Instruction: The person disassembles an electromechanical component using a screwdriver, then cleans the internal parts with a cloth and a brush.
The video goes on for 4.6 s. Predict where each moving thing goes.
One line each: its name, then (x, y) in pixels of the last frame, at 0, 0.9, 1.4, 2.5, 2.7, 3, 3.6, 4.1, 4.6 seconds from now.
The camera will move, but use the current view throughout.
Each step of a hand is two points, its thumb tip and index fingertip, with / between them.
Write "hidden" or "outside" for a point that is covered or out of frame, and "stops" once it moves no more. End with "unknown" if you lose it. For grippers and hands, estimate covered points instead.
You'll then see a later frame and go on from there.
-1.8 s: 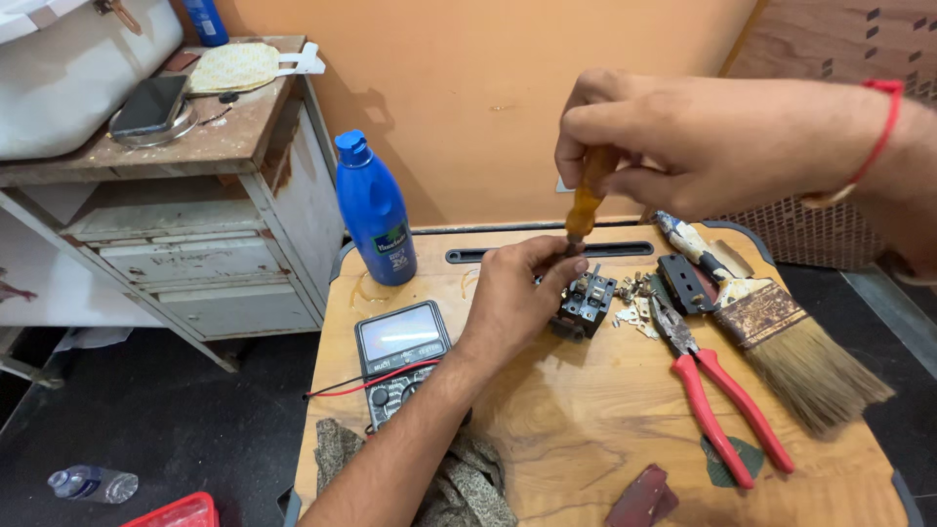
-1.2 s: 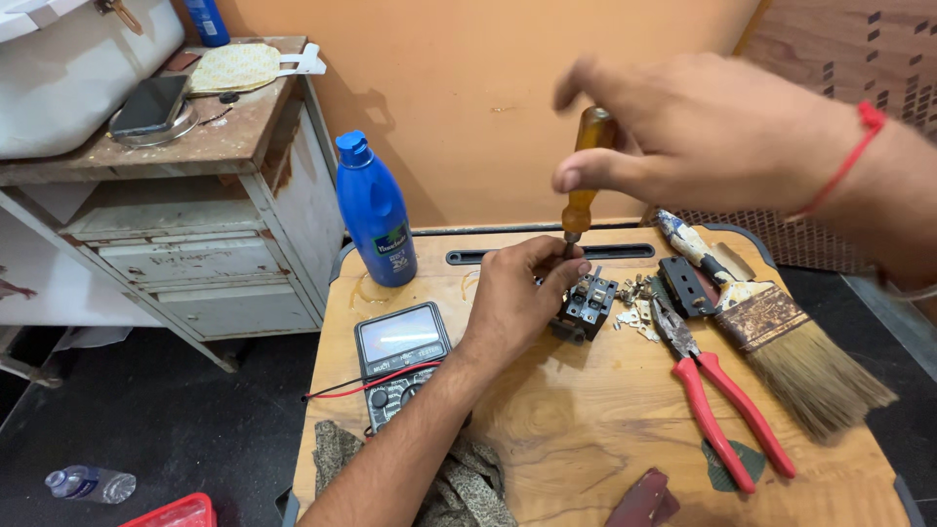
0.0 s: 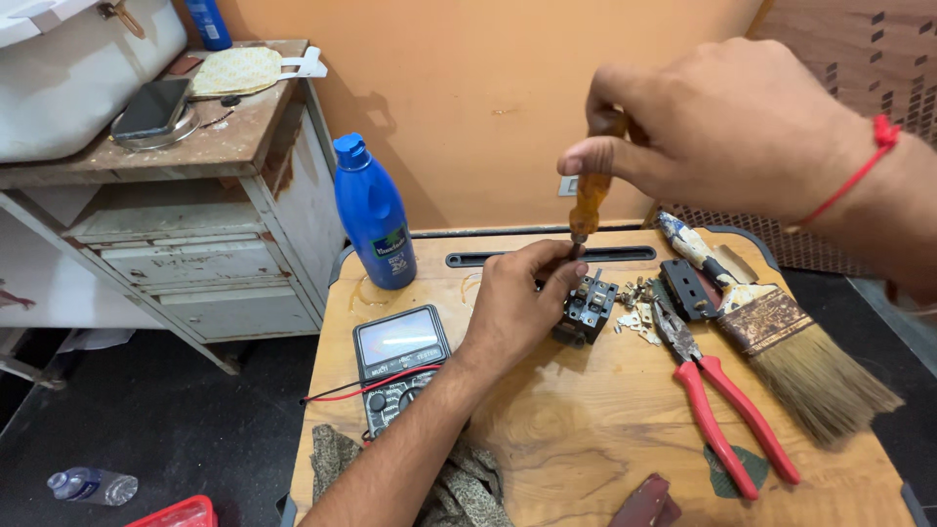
left hand: (583, 266)/(575, 249) (590, 267)/(581, 251) (588, 267)/(580, 249) (593, 270)/(583, 252) (589, 271)/(578, 254) (587, 265)/(578, 252) (593, 266)/(586, 257) (547, 303)/(565, 270) (546, 315)/(561, 289)
right hand: (613, 162)/(640, 124) (603, 155)/(631, 138) (617, 108)/(641, 85) (592, 161)/(585, 148) (604, 154)/(577, 108) (611, 167)/(566, 149) (584, 167)/(599, 117) (590, 169)/(598, 120) (603, 183)/(605, 130)

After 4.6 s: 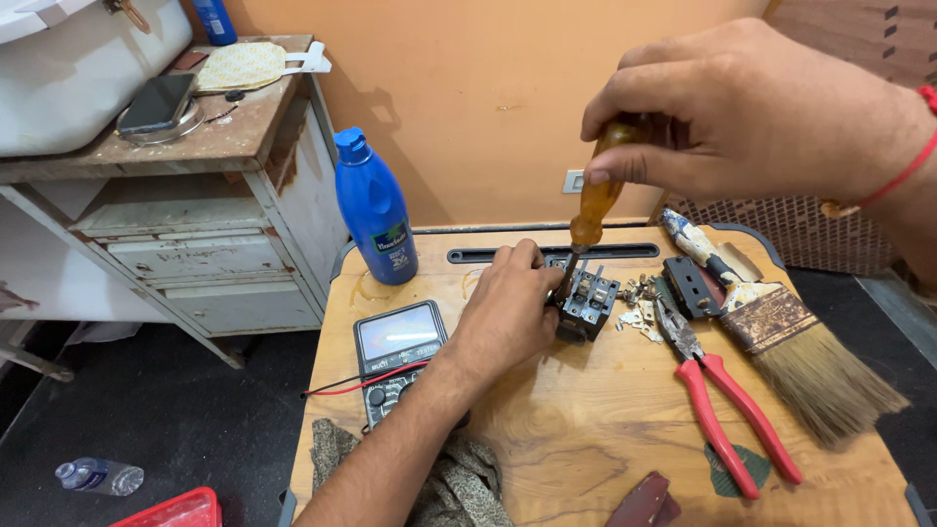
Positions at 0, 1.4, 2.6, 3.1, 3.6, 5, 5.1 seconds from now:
amber-handled screwdriver: (590, 217) (699, 251) hidden (684, 217) (711, 225) (654, 224) (625, 227)
left hand: (545, 313)/(560, 287) (620, 272)/(633, 270) (554, 319)/(551, 283) (554, 307)/(563, 283) (556, 307)/(555, 303) (541, 319)/(525, 264) (548, 319)/(531, 266)
right hand: (599, 181)/(602, 128) (646, 267)/(640, 247) (672, 272)/(650, 265) (774, 81)/(736, 147) (838, 104)/(784, 177) (784, 121)/(738, 175) (718, 124)/(684, 168)

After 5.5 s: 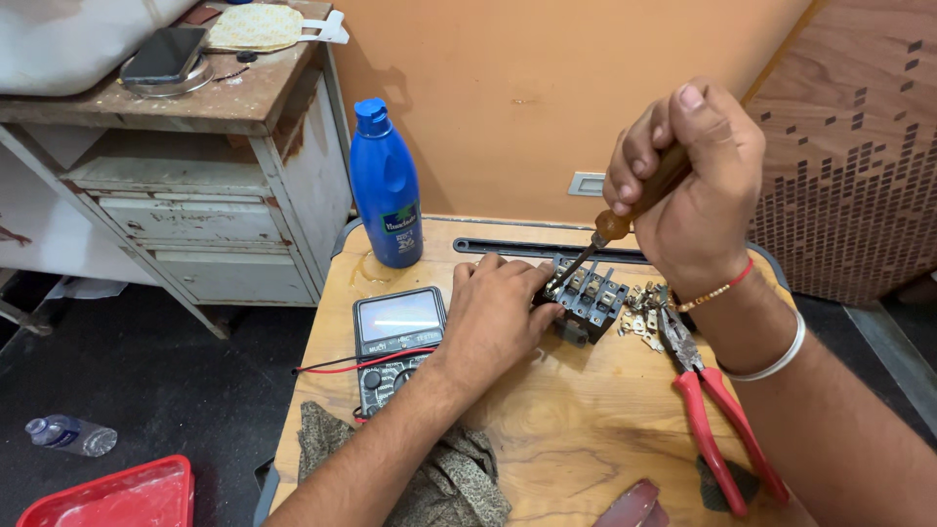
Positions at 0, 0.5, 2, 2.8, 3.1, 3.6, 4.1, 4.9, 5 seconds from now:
amber-handled screwdriver: (618, 220) (587, 231) (603, 197) (608, 189) (603, 201) (596, 197) (595, 182) (597, 189) (592, 202)
left hand: (557, 312)/(551, 269) (556, 311)/(550, 275) (586, 253)/(586, 239) (588, 252)/(582, 237) (587, 254)/(581, 239) (584, 249)/(580, 236) (582, 244)/(581, 231) (588, 255)/(583, 239) (590, 254)/(585, 238)
right hand: (700, 89)/(672, 149) (626, 106)/(617, 153) (661, 166)/(634, 144) (626, 159)/(575, 127) (605, 161)/(611, 132) (609, 146)/(642, 120) (605, 119)/(570, 109) (592, 171)/(584, 137) (609, 163)/(630, 133)

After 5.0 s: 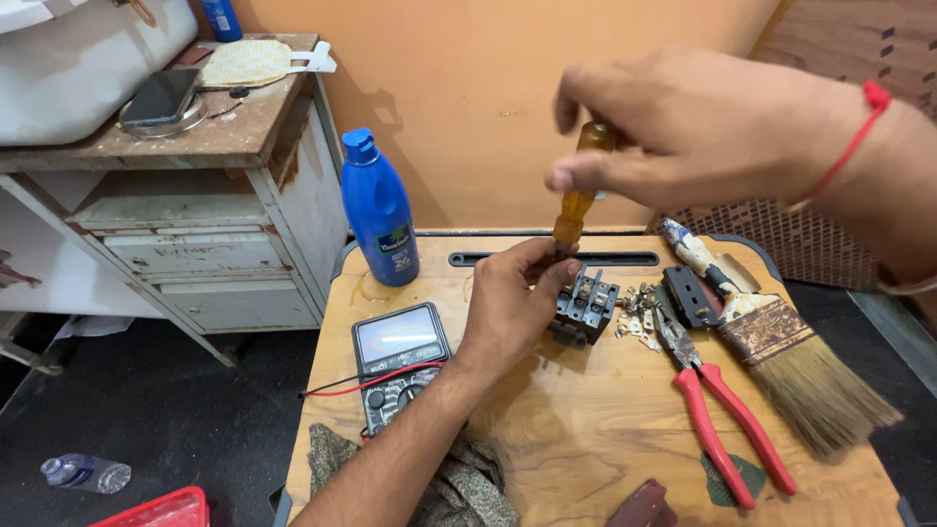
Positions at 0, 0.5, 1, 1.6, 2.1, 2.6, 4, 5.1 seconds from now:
amber-handled screwdriver: (571, 217) (567, 218) (557, 206) (571, 202) (574, 216) (579, 196) (567, 192) (606, 193)
left hand: (576, 265)/(571, 249) (573, 262)/(568, 247) (568, 261)/(566, 245) (570, 261)/(568, 245) (577, 263)/(575, 244) (574, 263)/(572, 249) (564, 263)/(560, 248) (567, 281)/(561, 265)
right hand: (582, 180)/(601, 149) (559, 196)/(551, 158) (568, 145)/(550, 110) (593, 182)/(556, 149) (582, 179)/(580, 129) (615, 164)/(573, 134) (581, 223)/(576, 163) (571, 253)/(568, 234)

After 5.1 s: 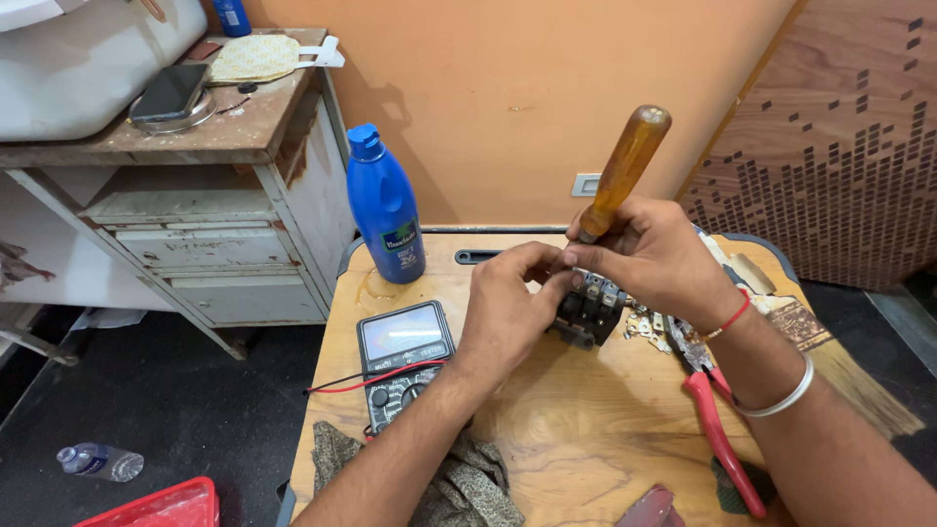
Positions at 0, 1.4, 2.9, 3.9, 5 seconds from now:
amber-handled screwdriver: (612, 190) (706, 169) (679, 259) (672, 269) (685, 280)
black electrical contactor: (589, 309) (584, 304) (587, 301) (579, 300) (611, 295)
left hand: (571, 280)/(564, 263) (545, 287)/(553, 272) (567, 282)/(566, 272) (529, 306)/(547, 292) (653, 324)/(583, 232)
right hand: (575, 252)/(572, 231) (645, 220)/(646, 205) (679, 283)/(685, 271) (679, 293)/(694, 279) (689, 302)/(703, 287)

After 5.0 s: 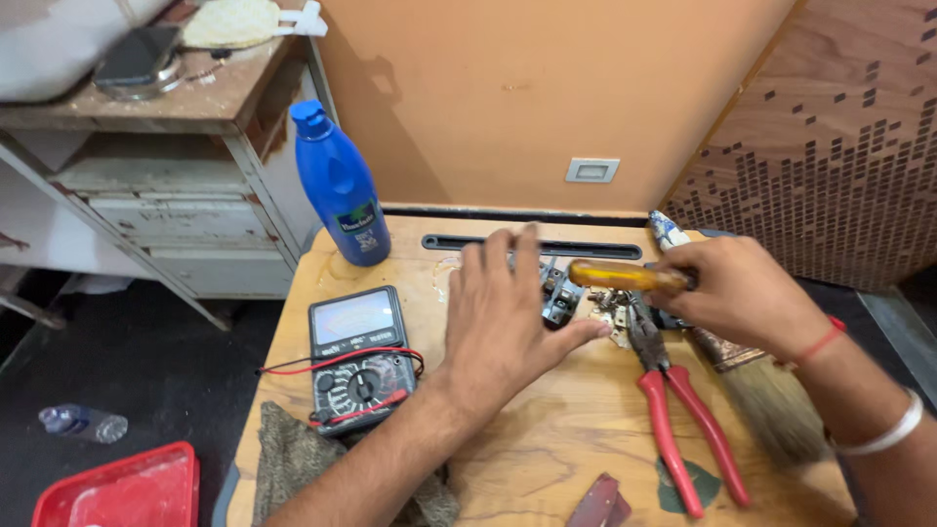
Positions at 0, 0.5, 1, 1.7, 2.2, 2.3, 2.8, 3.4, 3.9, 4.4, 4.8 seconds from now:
amber-handled screwdriver: (644, 278) (716, 271) (673, 302) (737, 353) (740, 407) (741, 419) (448, 516) (666, 303) (595, 378) (566, 311) (601, 270)
black electrical contactor: (556, 296) (539, 302) (564, 349) (527, 332) (519, 342) (520, 343) (462, 241) (502, 294) (502, 309) (514, 344) (522, 321)
grey-brown cloth rag: (344, 471) (344, 471) (344, 471) (344, 471) (344, 471) (344, 471) outside (532, 290) (470, 352) (500, 322) (550, 335)
left hand: (597, 326)/(531, 230) (563, 330)/(499, 246) (507, 299)/(572, 319) (552, 347)/(484, 268) (537, 354)/(472, 274) (529, 341)/(472, 270) (424, 221)/(396, 180) (480, 273)/(500, 261) (506, 300)/(444, 256) (504, 320)/(451, 259) (554, 341)/(459, 271)
right hand: (646, 301)/(662, 286) (700, 302)/(697, 285) (632, 353)/(635, 317) (711, 367)/(719, 359) (720, 439)/(727, 421) (709, 447)/(712, 432) (475, 519)/(426, 465) (589, 288)/(618, 273) (541, 361)/(540, 327) (526, 323)/(524, 283) (552, 275)/(561, 241)

